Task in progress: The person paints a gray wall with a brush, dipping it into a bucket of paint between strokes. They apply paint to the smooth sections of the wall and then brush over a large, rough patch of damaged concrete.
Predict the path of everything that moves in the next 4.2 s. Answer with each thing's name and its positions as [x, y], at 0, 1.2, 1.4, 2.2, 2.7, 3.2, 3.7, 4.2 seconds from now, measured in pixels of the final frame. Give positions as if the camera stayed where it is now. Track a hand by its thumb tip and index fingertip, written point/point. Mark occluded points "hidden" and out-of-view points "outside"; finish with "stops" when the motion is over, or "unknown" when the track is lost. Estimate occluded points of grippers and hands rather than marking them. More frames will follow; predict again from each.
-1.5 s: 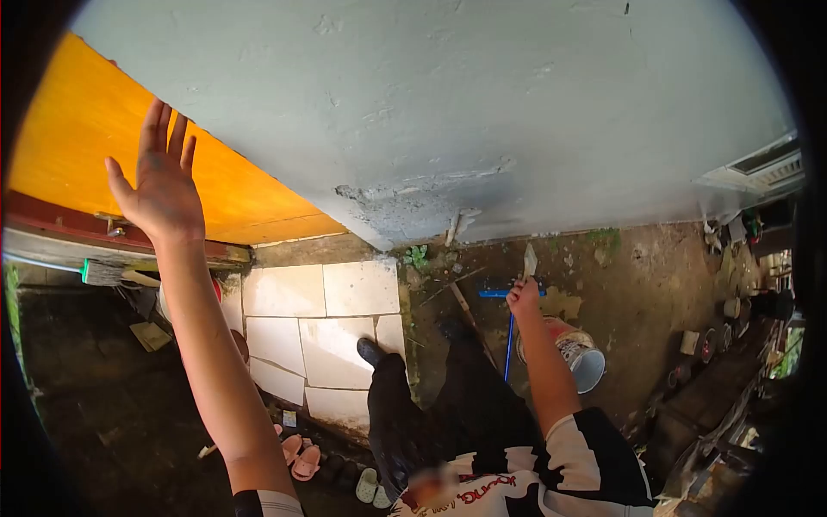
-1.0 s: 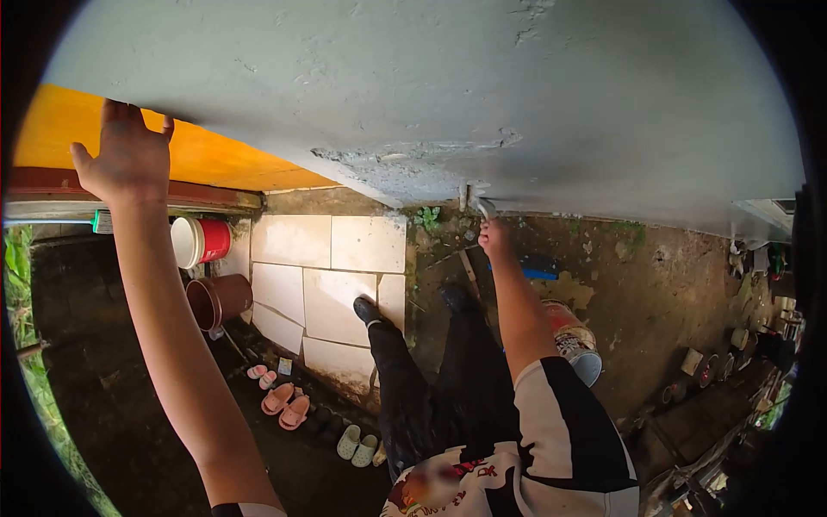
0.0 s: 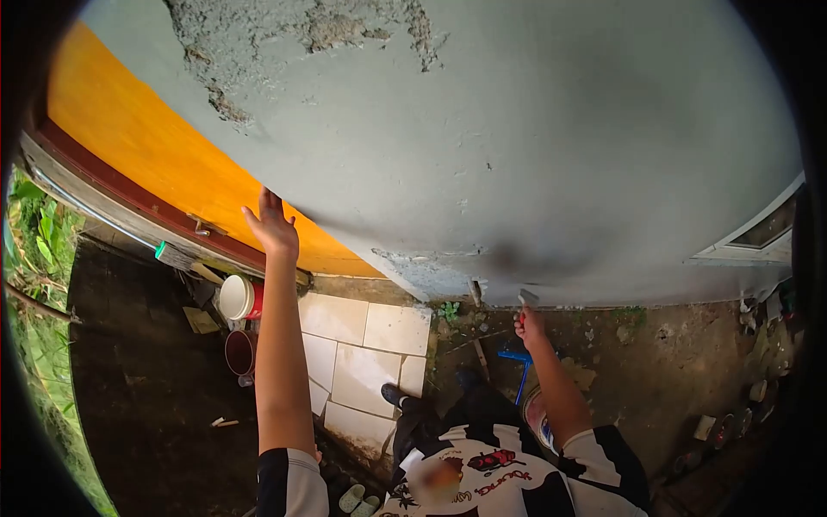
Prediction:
paintbrush with red-tipped wooden handle: [526, 306] [488, 249] [453, 226] hidden hidden [162, 26] [212, 169] [161, 170]
left hand: [243, 205]/[267, 181] [206, 193]/[239, 161] [207, 195]/[237, 163] [172, 189]/[208, 156] [180, 184]/[215, 152] stops
right hand: [526, 304]/[521, 312] [515, 289]/[524, 280] [494, 286]/[509, 270] unknown

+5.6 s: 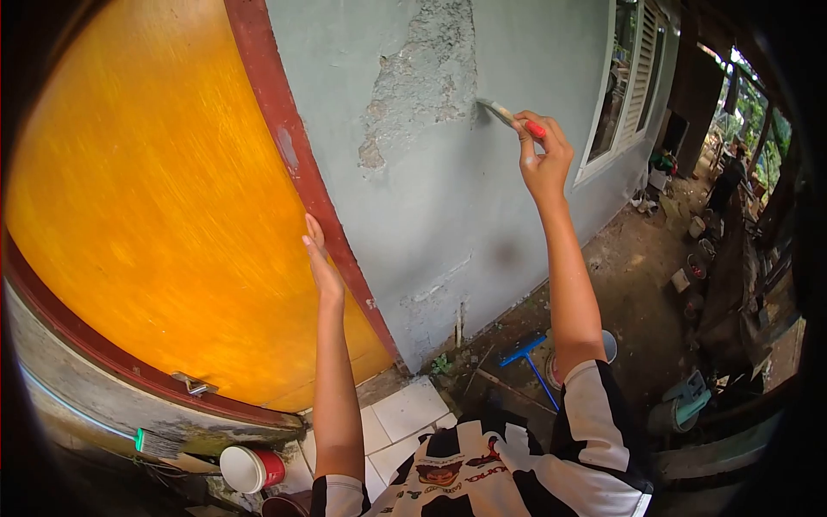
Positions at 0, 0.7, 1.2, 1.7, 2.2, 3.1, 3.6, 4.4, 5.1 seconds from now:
paintbrush with red-tipped wooden handle: [510, 120] [457, 102] [514, 122] [584, 135] [531, 175] [548, 184] [532, 216] [617, 324] [625, 361]
left hand: [305, 238]/[309, 213] [312, 236]/[312, 214] [318, 234]/[315, 215] [325, 229]/[318, 213] [320, 227]/[312, 213] [319, 218]/[312, 215] [318, 217]/[308, 215] [322, 224]/[313, 216] [315, 228]/[310, 218]
right hand: [521, 123]/[521, 118] [477, 102]/[478, 99] [516, 138]/[519, 133] [592, 141]/[591, 139] [539, 189]/[541, 183] [558, 196]/[558, 191] [536, 231]/[538, 223] [624, 329]/[620, 328] [635, 371]/[626, 363]

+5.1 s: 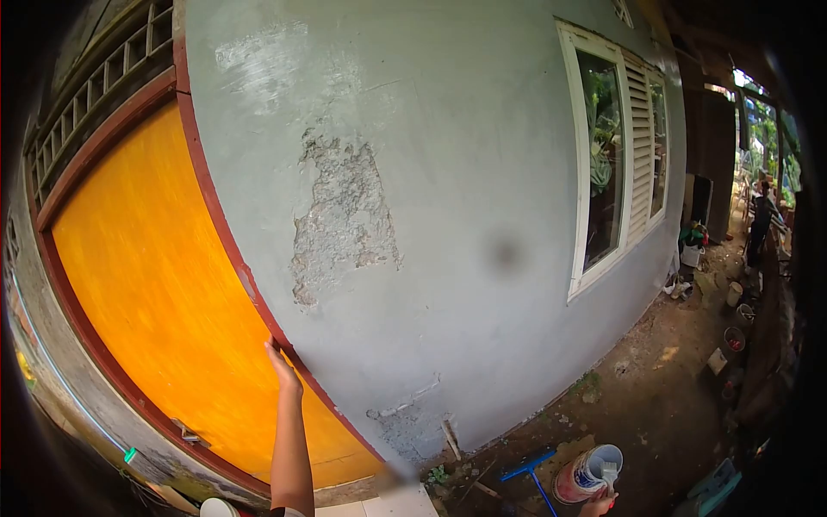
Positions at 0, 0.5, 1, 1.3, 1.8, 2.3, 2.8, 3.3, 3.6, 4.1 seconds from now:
paintbrush with red-tipped wooden handle: [610, 483] [624, 475] [612, 460] [619, 442] [603, 457] [601, 459] [599, 459] [608, 459] [630, 451] [655, 309]
left hand: [264, 343]/[272, 333] [259, 330]/[269, 325] [260, 334]/[279, 331] [261, 325]/[278, 332] [270, 329]/[282, 329] [259, 336]/[275, 332] [258, 337]/[275, 333] [268, 340]/[282, 333] [271, 344]/[279, 335] [264, 348]/[271, 335]
right hand: [621, 493]/[611, 485] [630, 476]/[628, 476] [617, 456]/[617, 459] [622, 438]/[623, 441] [604, 457]/[606, 458] [603, 456]/[601, 459] [604, 458]/[603, 460] [613, 457]/[609, 462] [638, 457]/[632, 457] [669, 325]/[661, 321]

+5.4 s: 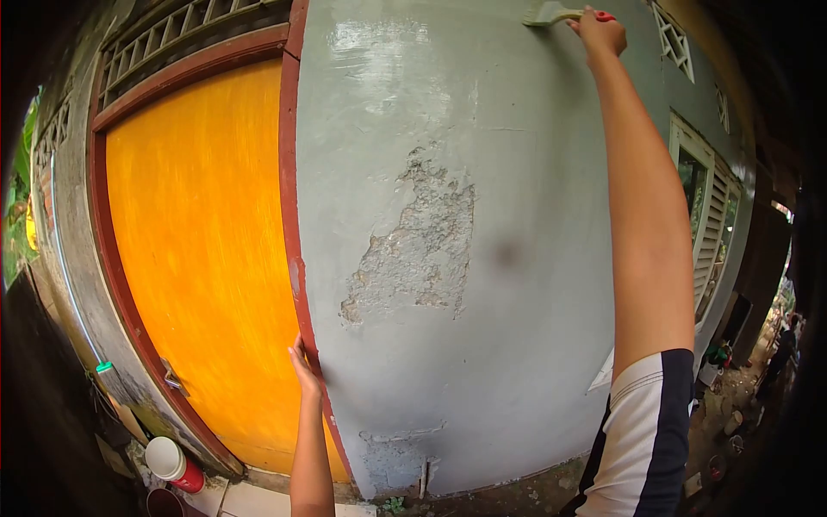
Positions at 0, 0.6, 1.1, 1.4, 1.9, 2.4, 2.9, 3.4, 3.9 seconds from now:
paintbrush with red-tipped wooden handle: [569, 14] [498, 10] [528, 24] [544, 33] [594, 40] [668, 94] [600, 51] [664, 78] [680, 73]
right hand: [587, 7]/[590, 12] outside [604, 43]/[607, 43] [579, 17]/[578, 22] [600, 32]/[605, 32] [675, 88]/[677, 95] [632, 39]/[629, 45] [669, 75]/[668, 74] [689, 65]/[691, 70]

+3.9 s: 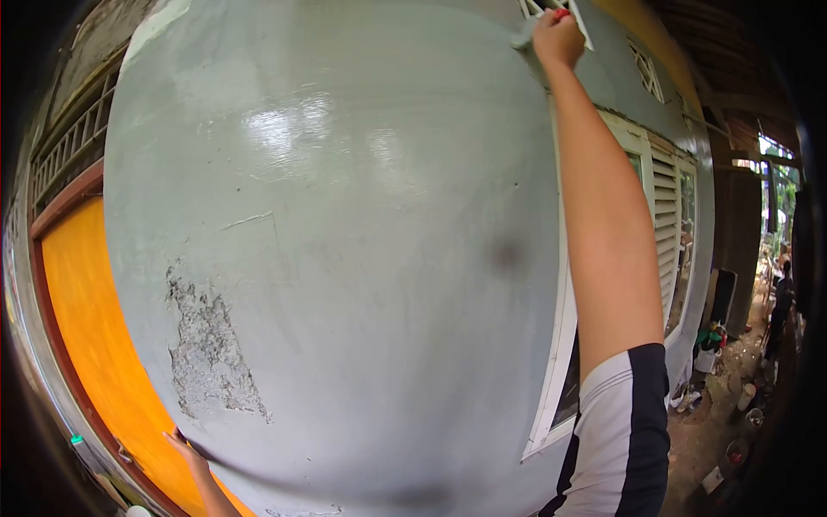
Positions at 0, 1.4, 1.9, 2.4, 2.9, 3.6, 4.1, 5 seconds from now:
paintbrush with red-tipped wooden handle: [538, 30] outside outside outside [128, 96] [172, 55] [538, 50] [593, 46]
right hand: [547, 11]/[555, 18] outside [121, 56]/[134, 48] outside [131, 58]/[144, 56] [169, 65]/[186, 57] [536, 30]/[545, 41] [595, 35]/[601, 40]

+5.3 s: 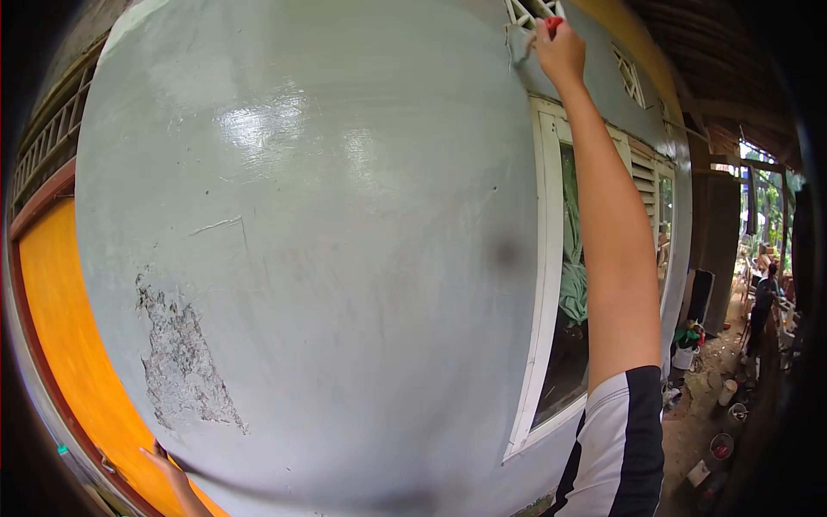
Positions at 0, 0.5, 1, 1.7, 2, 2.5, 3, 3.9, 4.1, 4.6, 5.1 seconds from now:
paintbrush with red-tipped wooden handle: [535, 35] [555, 65] outside [519, 21] [500, 10] outside [95, 61] [63, 113] [195, 25] [239, 122] [339, 163]
right hand: [540, 21]/[546, 26] [552, 56]/[560, 60] outside [518, 3]/[526, 10] outside outside [97, 32]/[108, 27] [65, 87]/[76, 80] outside [236, 131]/[243, 120] [373, 157]/[369, 163]

